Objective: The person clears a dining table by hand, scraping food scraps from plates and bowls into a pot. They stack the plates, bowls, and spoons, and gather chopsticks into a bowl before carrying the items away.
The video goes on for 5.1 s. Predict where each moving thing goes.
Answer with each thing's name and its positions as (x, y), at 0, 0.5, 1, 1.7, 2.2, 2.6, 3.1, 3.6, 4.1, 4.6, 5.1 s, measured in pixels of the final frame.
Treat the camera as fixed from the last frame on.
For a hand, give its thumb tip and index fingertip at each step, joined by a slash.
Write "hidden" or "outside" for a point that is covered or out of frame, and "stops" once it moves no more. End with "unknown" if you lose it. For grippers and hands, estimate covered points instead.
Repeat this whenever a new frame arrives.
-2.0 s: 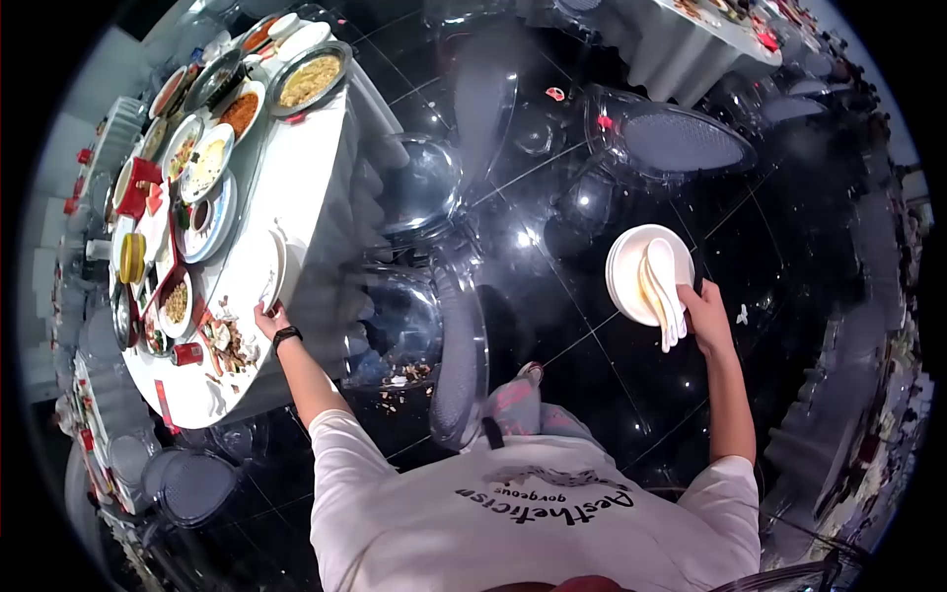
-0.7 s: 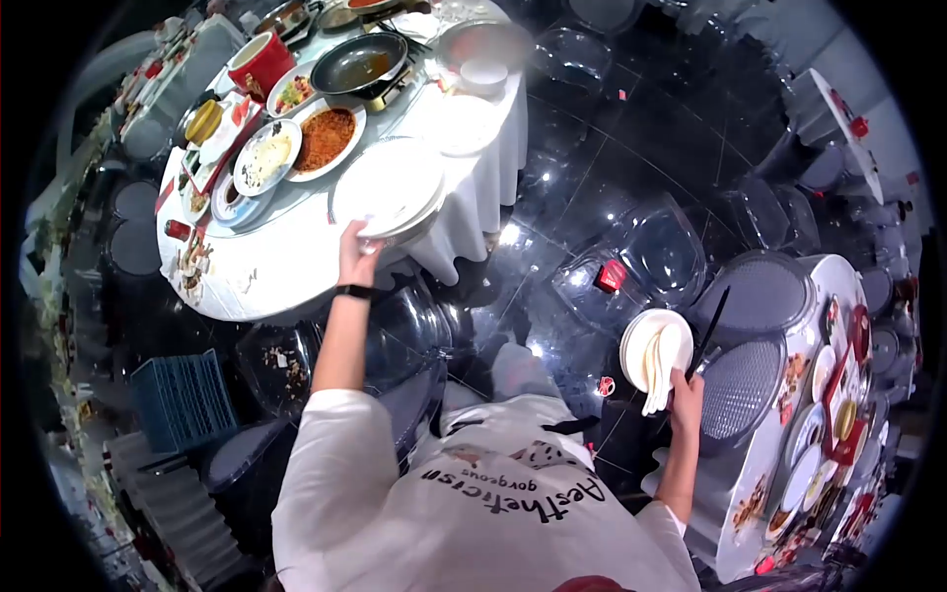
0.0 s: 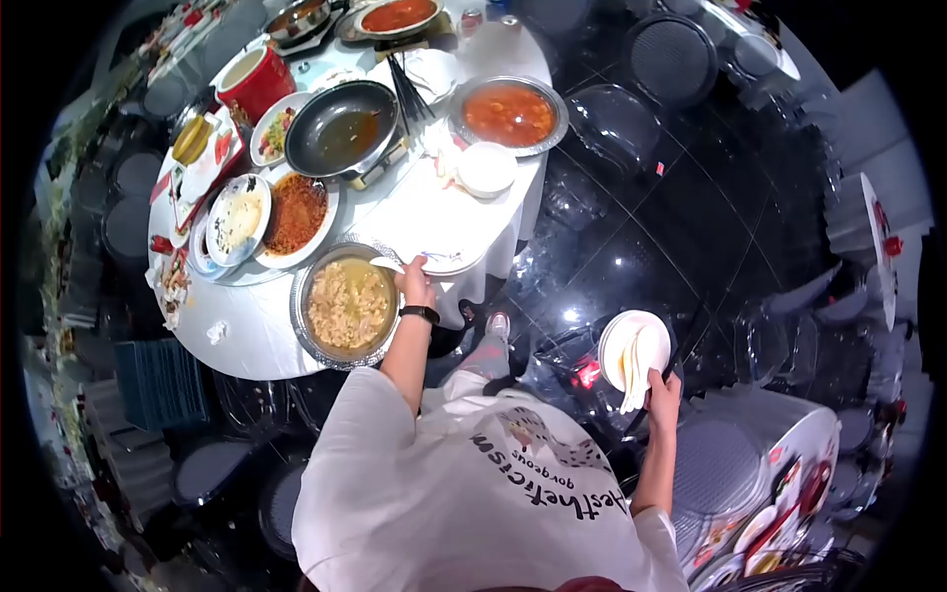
stack of white bowls: (633, 351) (597, 168) (521, 130) (488, 171) stops
bunch of white soup spoons: (638, 367) (607, 178) (538, 127) (497, 178) stops
pair of black chopsticks: (682, 343) (593, 185) (511, 87) (476, 126) (538, 60) (433, 66) hidden hidden hidden hidden hidden
white soup spoon: (388, 263) (397, 241) (450, 232) (439, 135) hidden hidden hidden hidden hidden hidden hidden
left hand: (424, 259)/(415, 259) (421, 248)/(399, 246) (468, 222)/(474, 234) (455, 144)/(461, 152) (427, 67)/(418, 73) (442, 60)/(438, 62) (455, 127)/(452, 126) (445, 123)/(444, 123) (450, 146)/(449, 146) (483, 167)/(482, 167) (474, 151)/(473, 152)
right hand: (651, 369)/(647, 375) (618, 162)/(618, 169) (539, 101)/(533, 104) (495, 125)/(486, 122) (544, 72)/(545, 76) (429, 70)/(430, 73) (381, 98)/(390, 96) (378, 96)/(382, 94) (362, 56)/(352, 63) (349, 77)/(349, 76) (398, 84)/(393, 86)

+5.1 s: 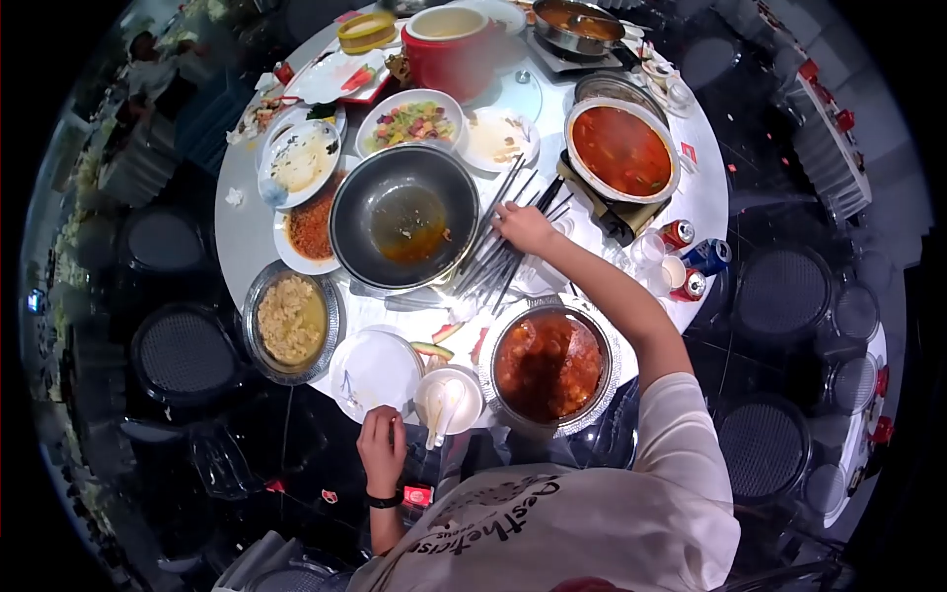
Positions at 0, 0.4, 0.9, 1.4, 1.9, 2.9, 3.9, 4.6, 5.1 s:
bundle of black chopsticks: (503, 255) (499, 264) (491, 262) (492, 268) (524, 234) (519, 249) stops
left hand: (396, 420)/(395, 419) (379, 424)/(379, 424) (418, 323)/(417, 319) (446, 324)/(445, 313) (500, 262)/(499, 256) (539, 314)/(532, 275) (448, 481)/(423, 472) (561, 515)/(552, 511) (575, 470)/(570, 458)
right hand: (505, 232)/(502, 226) (505, 231)/(501, 225) (501, 234)/(494, 228) (530, 228)/(522, 215) (628, 327)/(623, 314) (627, 363)/(626, 355) (766, 454)/(773, 454) (783, 468)/(793, 469) (771, 468)/(778, 467)

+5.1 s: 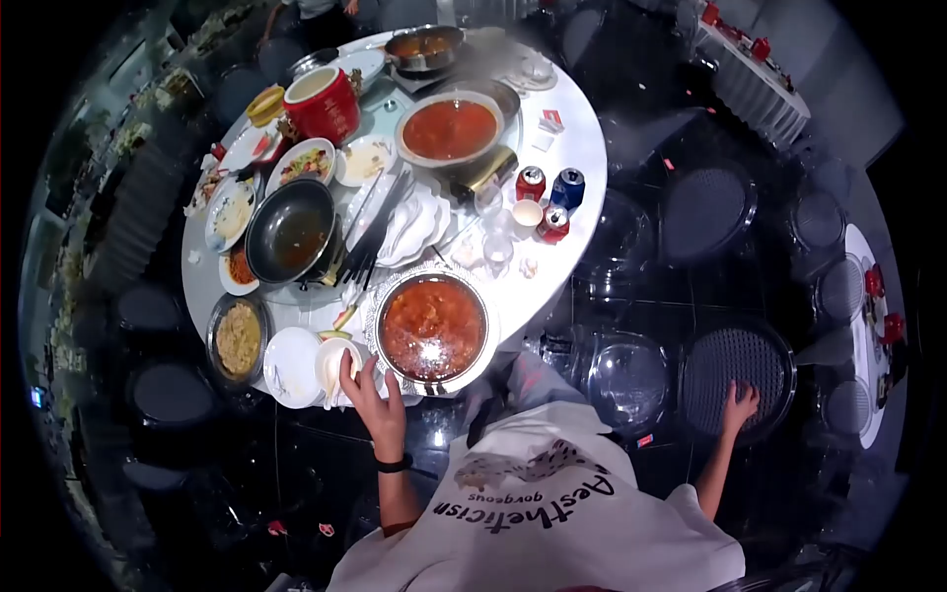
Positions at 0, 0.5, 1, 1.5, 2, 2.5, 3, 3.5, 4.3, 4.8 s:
small white bowl: (536, 68) (536, 68) (536, 68) (536, 68) (536, 68) (536, 68) (536, 68) (536, 68) (583, 136) (597, 137)
white plate with food scraps: (531, 75) (531, 75) (531, 75) (531, 75) (531, 75) (531, 75) (531, 75) (539, 83) (577, 120) (587, 116)
white soup spoon: hidden hidden hidden hidden hidden hidden hidden hidden (552, 147) (558, 129)
clear chair with mesh back: (669, 229) (669, 229) (669, 229) (669, 229) (667, 215) (669, 208) (681, 216) stops
left hand: (388, 374)/(376, 360) (442, 288)/(431, 278) (566, 212)/(553, 198) (572, 174)/(563, 159) (589, 159)/(582, 144) (635, 123)/(630, 111) (614, 118)/(602, 111) (624, 163)/(595, 146) (589, 124)/(571, 126) (592, 127)/(582, 128)
right hand: (734, 385)/(746, 383) (726, 268)/(731, 266) (748, 198)/(753, 211) (730, 185)/(737, 193) (738, 186)/(744, 191) (748, 171)/(756, 174) (572, 83)/(570, 86) (557, 86)/(559, 86) (610, 133)/(604, 130) (625, 130)/(617, 127)

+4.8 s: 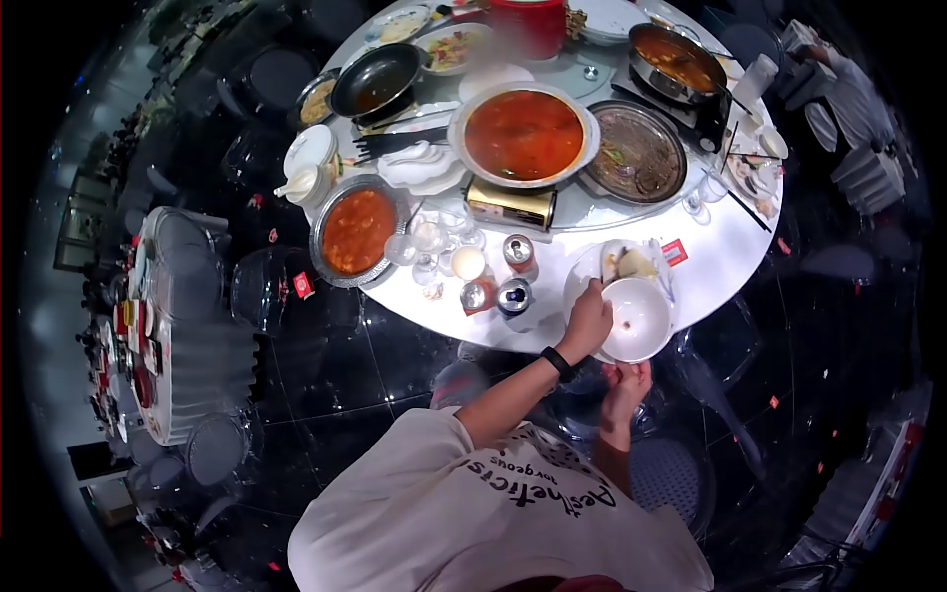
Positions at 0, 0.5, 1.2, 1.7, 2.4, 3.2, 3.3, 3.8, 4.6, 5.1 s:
bunch of white soup spoons: (294, 185) (294, 185) (294, 185) (294, 185) (294, 185) (294, 188) (291, 188) (283, 189) (417, 139) (422, 141)
small white bowl: (632, 320) (382, 177) (397, 160) (277, 158) (295, 143) (303, 152) stops
white plate with food scraps: (618, 289) (596, 268) (524, 261) (423, 217) (298, 222) (305, 238) (309, 239) (341, 237) (367, 241) (360, 248)
white soup spoon: (610, 260) (422, 146) (429, 151) (429, 151) (429, 151) (429, 151) (429, 151) (429, 151) hidden hidden
left hand: (607, 302)/(600, 289) (373, 154)/(379, 144) (382, 138)/(384, 129) (268, 157)/(269, 155) (283, 145)/(283, 143) (286, 192)/(280, 204) (284, 192)/(278, 205) (277, 200)/(271, 209) (391, 156)/(392, 154) (304, 169)/(310, 159)
right hand: (622, 355)/(630, 342) (597, 324)/(610, 319) (520, 329)/(538, 326) (431, 277)/(452, 268) (290, 268)/(308, 264) (297, 286)/(312, 284) (302, 286)/(318, 284) (331, 288)/(353, 284) (354, 293)/(369, 289) (356, 297)/(369, 295)

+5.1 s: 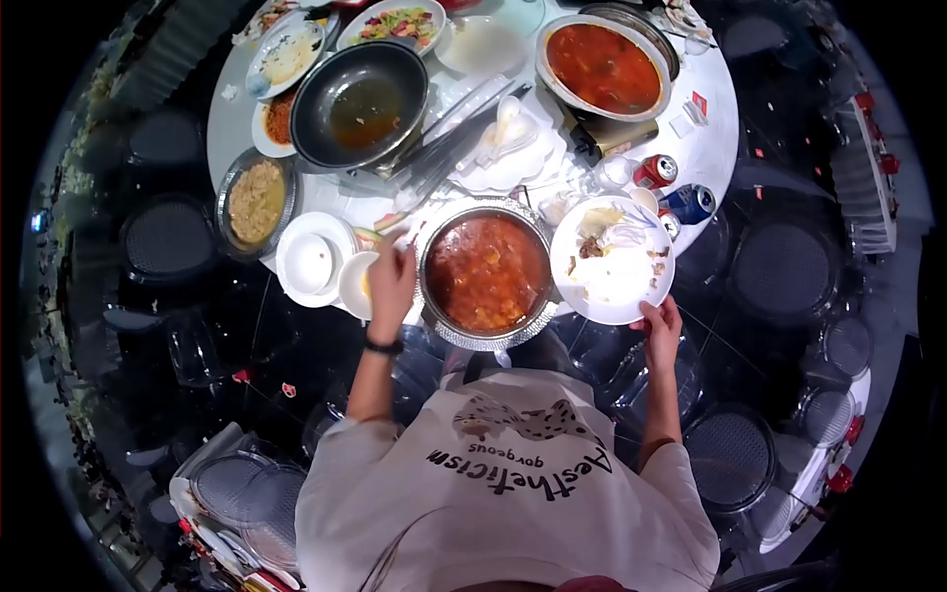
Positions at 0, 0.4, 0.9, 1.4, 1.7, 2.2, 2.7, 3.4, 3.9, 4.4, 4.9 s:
small white bowl: (306, 260) (306, 260) (306, 260) (306, 260) (306, 260) (306, 260) (306, 260) (306, 260) (314, 260) (262, 313) (363, 286)
white plate with food scraps: (611, 259) (633, 299) (581, 323) (328, 232) (317, 239) (307, 233) (322, 239) (321, 237) (313, 241) (265, 244) (313, 251)
left hand: (412, 249)/(405, 231) (364, 339)/(366, 331) (340, 337)/(338, 330) (294, 355)/(294, 350) (310, 305)/(305, 290) (360, 218)/(360, 212) (294, 252)/(289, 232) (302, 256)/(303, 247) (301, 280)/(292, 270) (256, 330)/(250, 322) (333, 298)/(327, 284)
right hand: (644, 304)/(645, 291) (661, 344)/(664, 329) (619, 369)/(625, 345) (395, 224)/(388, 216) (373, 232)/(360, 225) (374, 227)/(369, 223) (383, 235)/(379, 230) (388, 231)/(390, 231) (383, 241)/(375, 242) (314, 215)/(314, 208) (337, 220)/(350, 204)

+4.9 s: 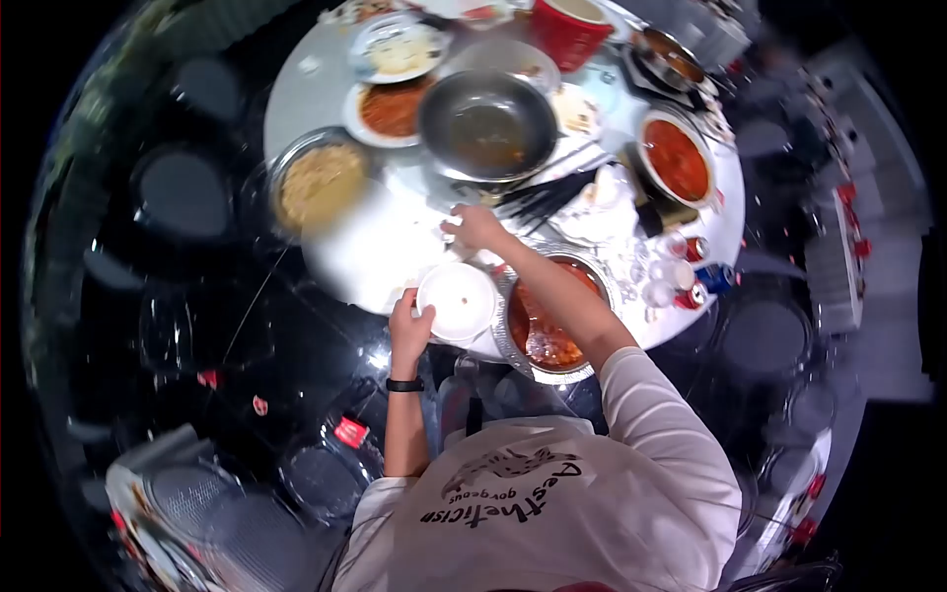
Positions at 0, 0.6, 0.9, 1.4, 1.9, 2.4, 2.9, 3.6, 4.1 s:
clear chair with mesh back: (752, 329) (752, 329) (752, 329) (752, 329) (771, 322) (804, 325) (827, 323) (784, 274) (758, 255)
left hand: (429, 305)/(421, 289) (379, 305)/(368, 305) (533, 304)/(517, 296) (738, 287)/(736, 279) (792, 279)/(791, 273) (818, 314)/(817, 308) (829, 303)/(832, 298) (817, 274)/(814, 260) (825, 227)/(821, 225)
right hand: (444, 227)/(455, 216) (712, 333)/(707, 326) (759, 330)/(757, 325) (808, 366)/(808, 366) (812, 355)/(803, 353) (822, 342)/(817, 335) (823, 341)/(820, 337) (822, 326)/(820, 327) (797, 172)/(794, 174)

